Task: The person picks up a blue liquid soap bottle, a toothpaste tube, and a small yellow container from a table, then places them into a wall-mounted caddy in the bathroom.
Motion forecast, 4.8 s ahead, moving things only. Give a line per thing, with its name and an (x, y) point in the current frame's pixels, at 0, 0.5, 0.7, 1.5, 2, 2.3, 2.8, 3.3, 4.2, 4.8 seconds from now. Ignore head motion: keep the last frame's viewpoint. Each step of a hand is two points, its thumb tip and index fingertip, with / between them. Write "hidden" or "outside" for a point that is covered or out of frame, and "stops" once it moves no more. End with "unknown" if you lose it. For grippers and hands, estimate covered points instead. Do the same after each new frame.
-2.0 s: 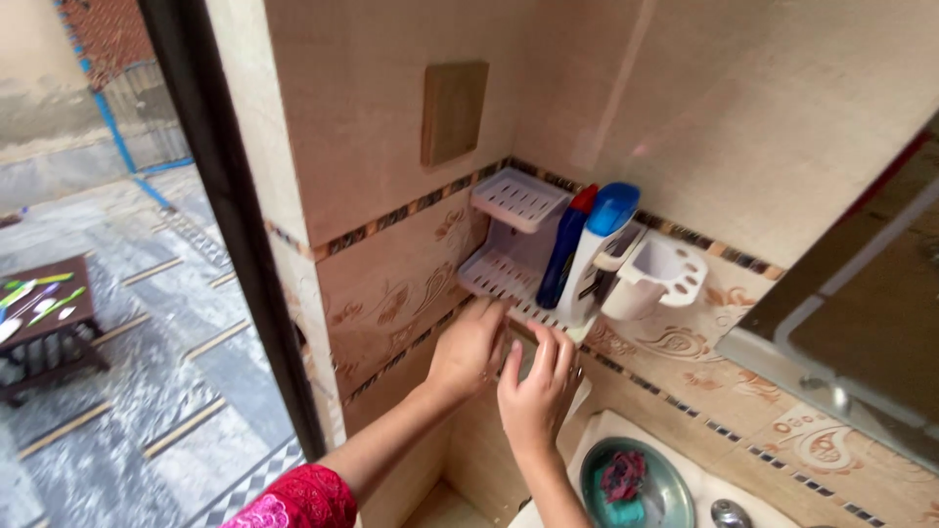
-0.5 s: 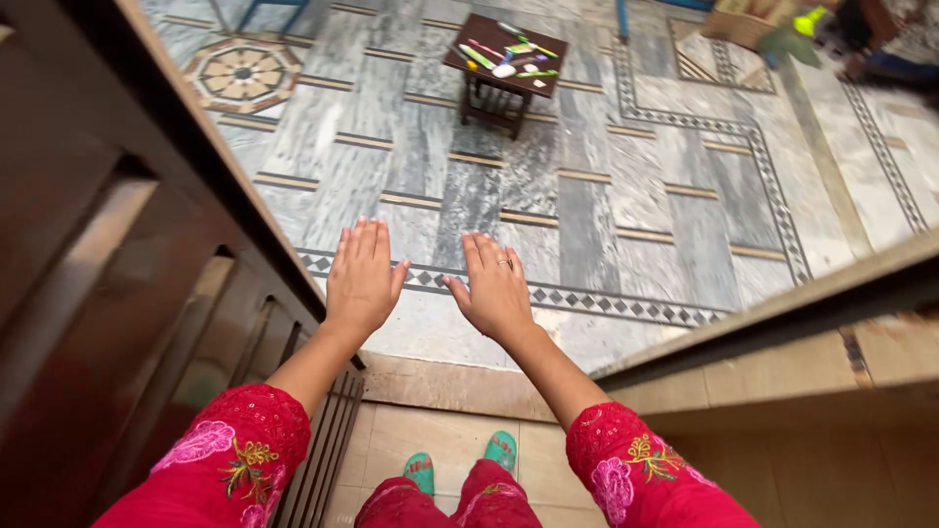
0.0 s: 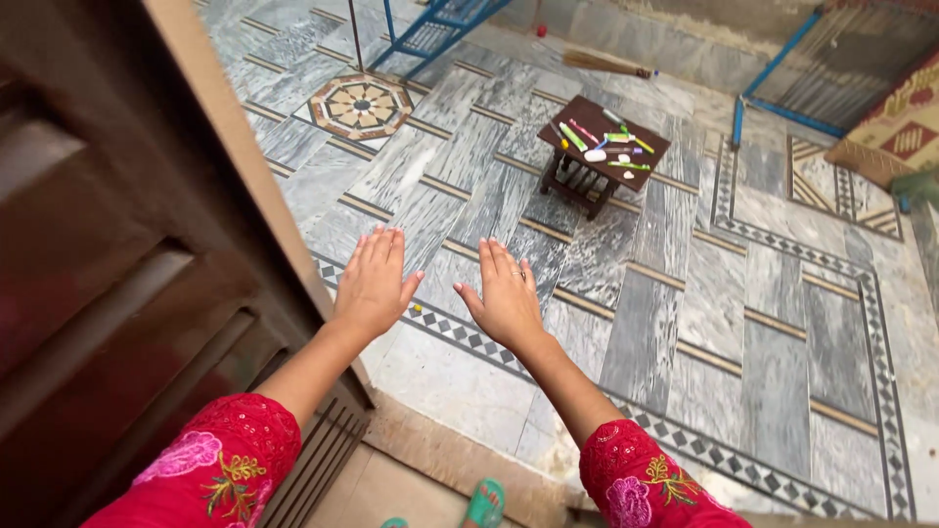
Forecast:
left hand: (421, 273)/(397, 228) (438, 180)/(405, 139) (428, 157)/(391, 118) (438, 64)/(404, 38) (519, 41)/(485, 22) (551, 45)/(521, 28) (560, 25)/(553, 12) (595, 46)/outside (595, 58)/(571, 42) (556, 109)/(538, 98)
right hand: (459, 285)/(488, 240) (512, 171)/(528, 119) (512, 135)/(526, 85) (525, 60)/(534, 15) (606, 48)/(613, 12) (661, 30)/(667, 3) (671, 21)/(679, 9) (664, 26)/outside (649, 53)/(645, 53) (594, 116)/(596, 114)

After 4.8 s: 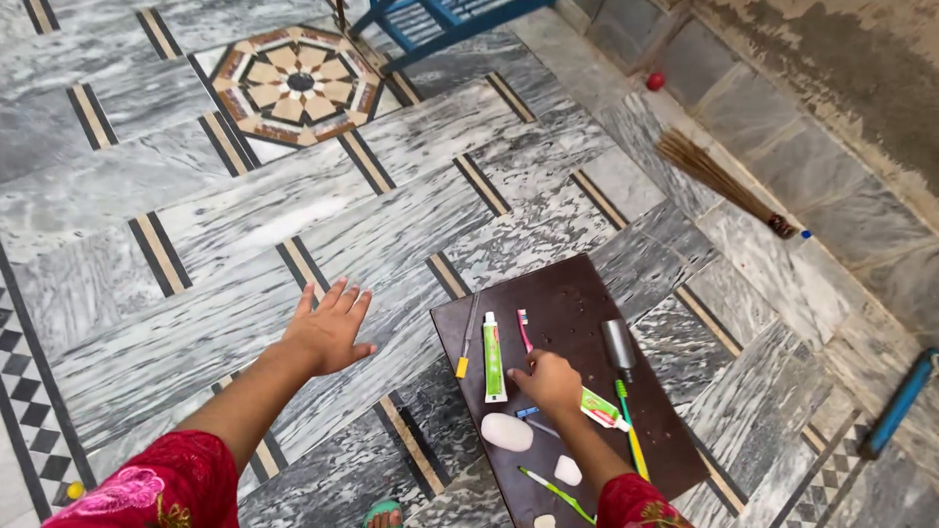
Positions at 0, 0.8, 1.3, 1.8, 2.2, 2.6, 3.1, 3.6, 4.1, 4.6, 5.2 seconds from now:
green and white toothpaste tube: (493, 358) (496, 334) (481, 239) outside hidden hidden hidden hidden hidden hidden hidden
left hand: (374, 350)/(367, 291) (356, 329)/(349, 281) (304, 249)/(295, 174) outside unknown
right hand: (513, 372)/(529, 362) (483, 334)/(503, 323) (464, 244)/(477, 218) outside unknown

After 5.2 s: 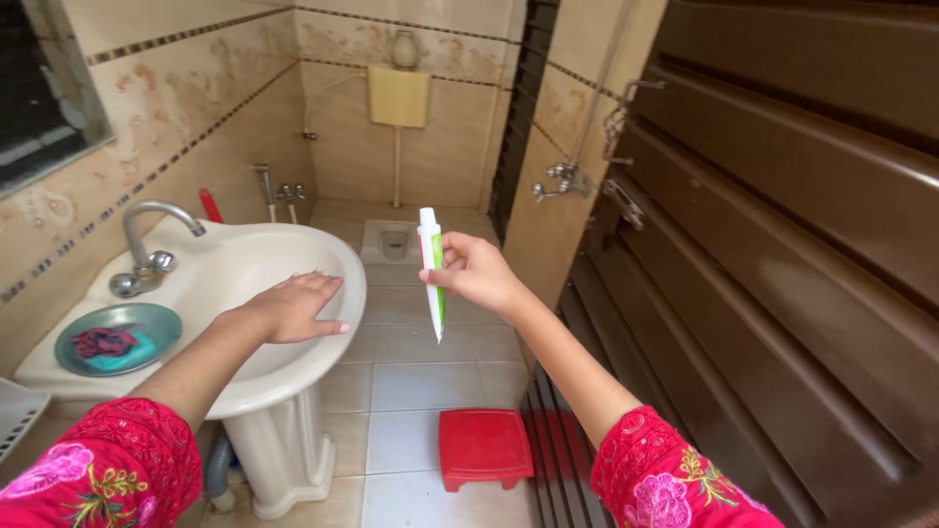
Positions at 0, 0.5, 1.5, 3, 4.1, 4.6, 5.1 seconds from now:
green and white toothpaste tube: (433, 271) (280, 165) outside outside hidden hidden hidden
left hand: (346, 329)/(336, 277) (253, 272)/(226, 228) (151, 279)/(130, 242) (216, 314)/(189, 275) (402, 368)/(397, 317) outside/(465, 471) outside
right hand: (423, 277)/(427, 260) (275, 170)/(268, 157) outside (203, 233)/(201, 229) (465, 302)/(484, 274) outside/(609, 472) outside

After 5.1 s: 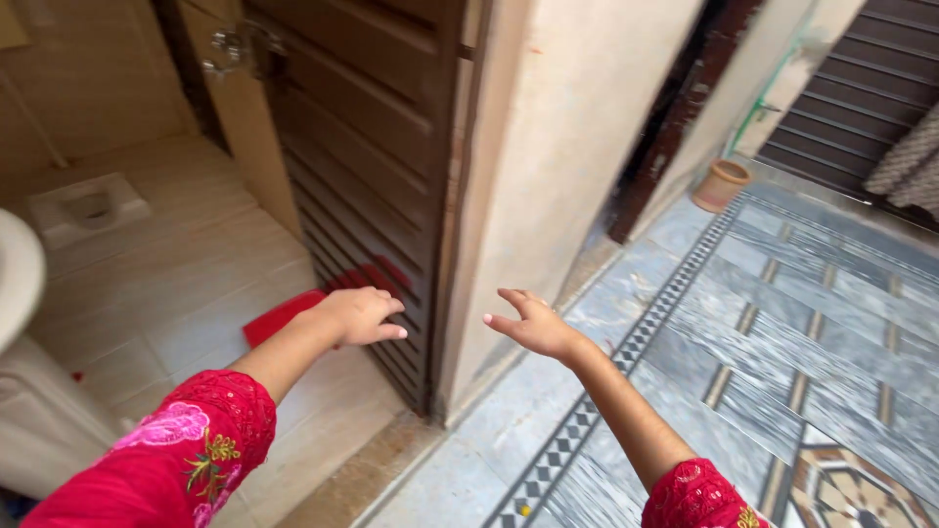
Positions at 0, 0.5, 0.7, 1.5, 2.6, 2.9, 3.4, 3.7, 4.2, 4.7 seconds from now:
left hand: (404, 334)/(398, 309) (647, 405)/(630, 358) (725, 442)/(712, 390) outside outside outside outside outside outside outside
right hand: (488, 318)/(503, 292) (779, 442)/(781, 409) (884, 505)/(888, 474) outside outside outside outside outside outside outside

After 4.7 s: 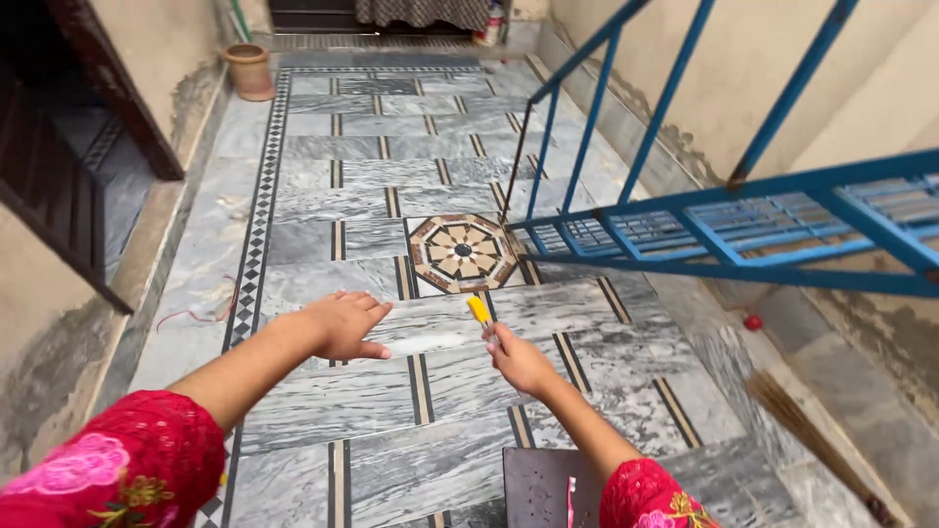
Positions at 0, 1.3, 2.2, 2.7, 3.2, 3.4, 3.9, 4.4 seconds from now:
toothbrush with yellow cap: (493, 337) outside outside outside hidden hidden hidden hidden
left hand: (385, 358)/(386, 304) outside outside unknown
right hand: (490, 345)/(488, 339) outside outside unknown

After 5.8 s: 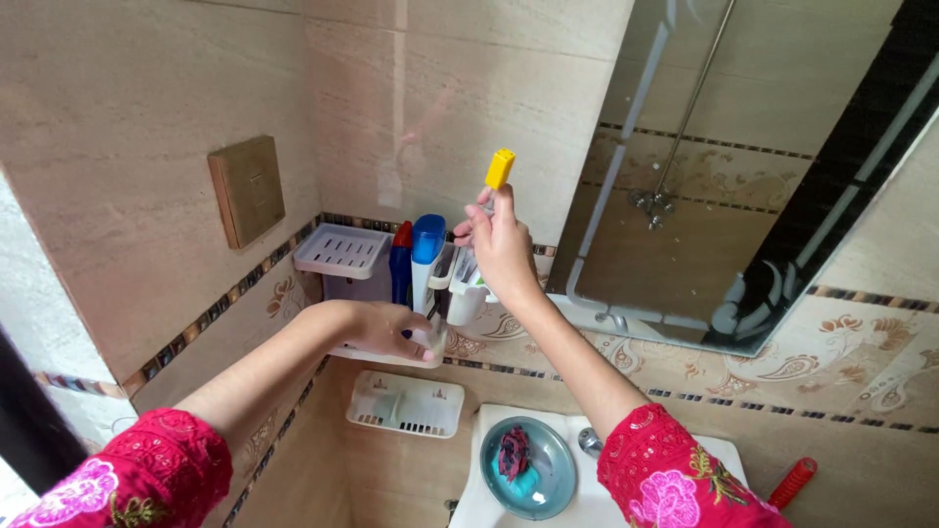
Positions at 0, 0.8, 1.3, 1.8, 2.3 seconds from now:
toothbrush with yellow cap: (489, 201) (465, 253) (467, 248) (467, 248) hidden
left hand: (431, 362)/(428, 334) (427, 376)/(420, 347) (391, 445)/(381, 403) outside/(247, 496) outside
right hand: (475, 207)/(482, 201) (464, 254)/(473, 257) (455, 290)/(477, 286) (213, 506)/(212, 492) outside

